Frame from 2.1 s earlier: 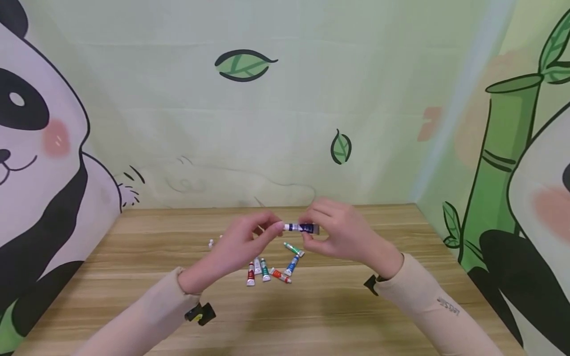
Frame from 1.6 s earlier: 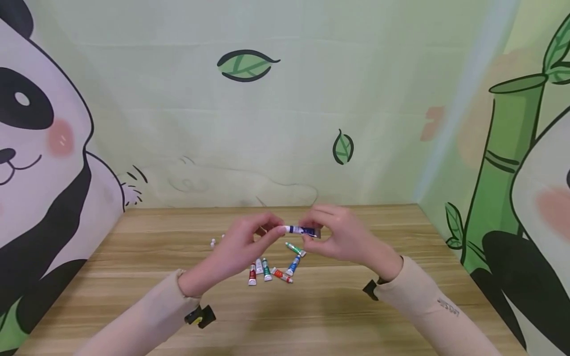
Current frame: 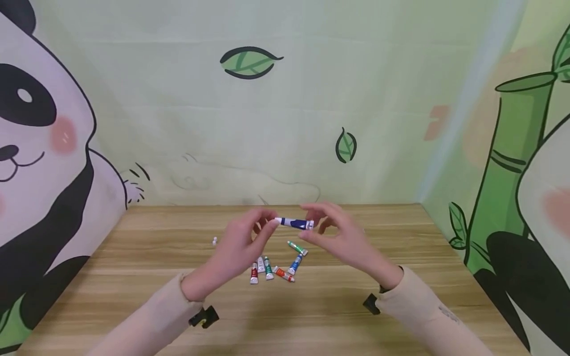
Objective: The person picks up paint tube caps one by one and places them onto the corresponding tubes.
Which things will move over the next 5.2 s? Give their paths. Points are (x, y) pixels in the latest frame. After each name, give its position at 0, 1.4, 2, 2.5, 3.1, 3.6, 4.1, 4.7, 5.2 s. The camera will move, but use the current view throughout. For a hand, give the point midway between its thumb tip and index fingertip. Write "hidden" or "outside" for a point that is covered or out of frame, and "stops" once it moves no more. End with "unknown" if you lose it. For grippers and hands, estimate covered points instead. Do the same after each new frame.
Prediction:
dark blue paint tube: (297, 223) (296, 239) (300, 242) (303, 245) (331, 236) (354, 232) (353, 239) stops
white tube cap: (278, 221) (280, 239) (284, 241) (288, 245) (316, 236) (341, 232) (343, 240) (344, 239) (346, 235)
left hand: (277, 219) (277, 236) (282, 238) (286, 240) (283, 242) (277, 238) (276, 237) stops
right hand: (296, 218) (299, 238) (304, 238) (308, 239) (332, 232) (354, 228) (352, 235) stops

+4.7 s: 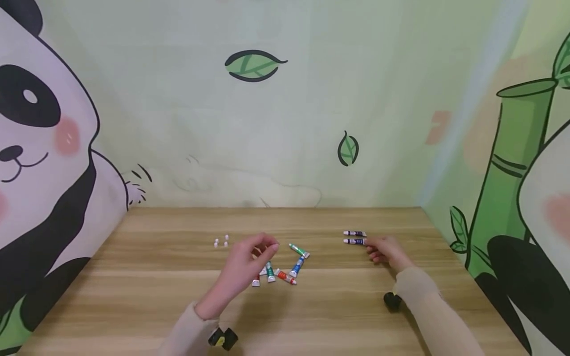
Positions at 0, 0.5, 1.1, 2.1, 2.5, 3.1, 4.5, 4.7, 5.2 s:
light green paint tube: (298, 250) (298, 250) (298, 250) (298, 250) (298, 250) (298, 251) (302, 250) (301, 250) (306, 237)
left hand: (277, 242) (277, 243) (227, 240) (214, 238) (219, 238) (224, 237) (218, 242) (217, 242) (219, 231)
right hand: (355, 240) (356, 239) (352, 232) (301, 245) (297, 248) (292, 247) (299, 248) (299, 248) (303, 235)

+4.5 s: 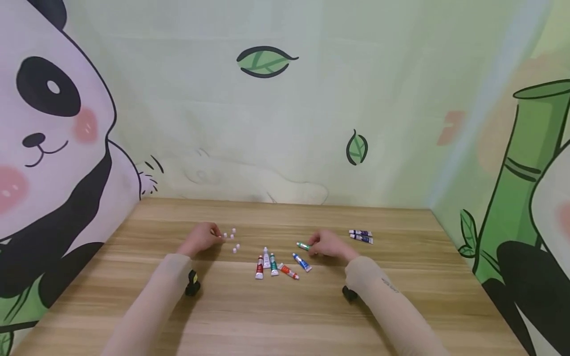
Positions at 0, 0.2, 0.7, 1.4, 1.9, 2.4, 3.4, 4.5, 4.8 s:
light green paint tube: (305, 246) (305, 246) (310, 233) (329, 189) (317, 193) (307, 203) (301, 228) (295, 228) (303, 231)
white tube cap: (220, 236) (220, 236) (223, 226) (236, 180) (265, 186) (286, 197) (285, 226) (282, 223) (287, 226)
left hand: (224, 234) (224, 235) (226, 224) (238, 180) (265, 186) (286, 197) (285, 224) stops
right hand: (304, 244) (304, 245) (308, 232) (326, 193) (316, 196) (307, 206) (301, 228) (295, 227) (300, 224)

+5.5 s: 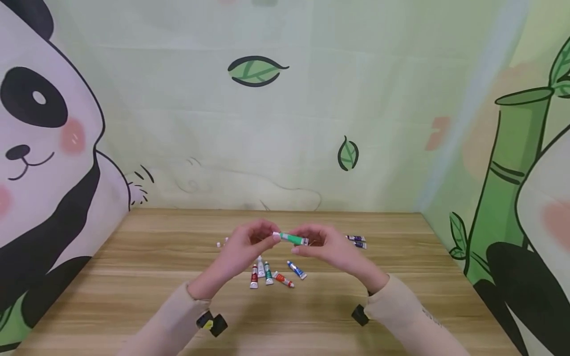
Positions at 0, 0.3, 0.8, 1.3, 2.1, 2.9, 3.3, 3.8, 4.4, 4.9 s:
light green paint tube: (295, 239) (293, 240) (293, 239) (292, 237) (285, 226) (287, 229) (289, 235) stops
white tube cap: (276, 234) (278, 235) (280, 235) (277, 233) (267, 224) (269, 226) (272, 232) stops
left hand: (278, 232) (280, 233) (282, 233) (278, 230) (269, 219) (271, 222) (274, 228) stops
right hand: (287, 238) (289, 238) (291, 236) (290, 235) (291, 228) (292, 230) (294, 235) stops

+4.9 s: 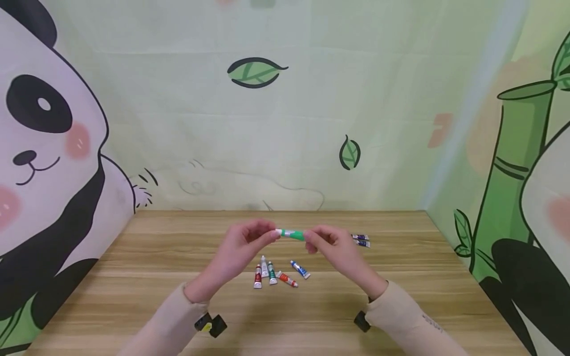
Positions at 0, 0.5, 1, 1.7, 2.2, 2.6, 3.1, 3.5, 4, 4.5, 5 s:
light green paint tube: (294, 234) (288, 229) (287, 230) (303, 224) (345, 216) (357, 222) (358, 234) (360, 240) (360, 244) stops
white tube cap: (278, 232) (271, 226) (272, 228) (290, 225) (331, 216) (345, 220) (349, 232) (348, 240) (350, 245) stops
left hand: (277, 229) (271, 222) (271, 224) (288, 222) (325, 214) (337, 217) (340, 228) (341, 237) stops
right hand: (299, 233) (295, 229) (297, 232) (311, 222) (345, 214) (358, 221) (361, 235) (363, 240) (364, 244) stops

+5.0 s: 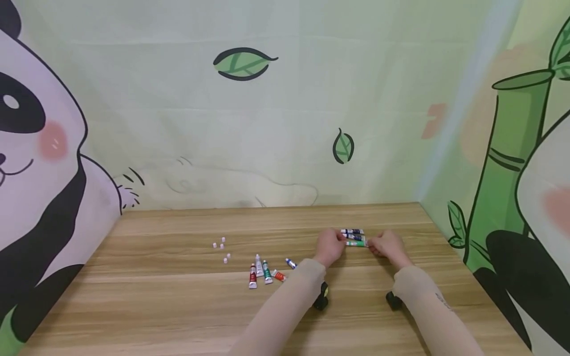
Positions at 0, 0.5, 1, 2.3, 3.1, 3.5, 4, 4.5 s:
left hand: (337, 237) (335, 232) (313, 221) (215, 214) (217, 237) stops
right hand: (360, 241) (363, 238) (352, 224) (314, 226) (298, 250) (292, 260) stops

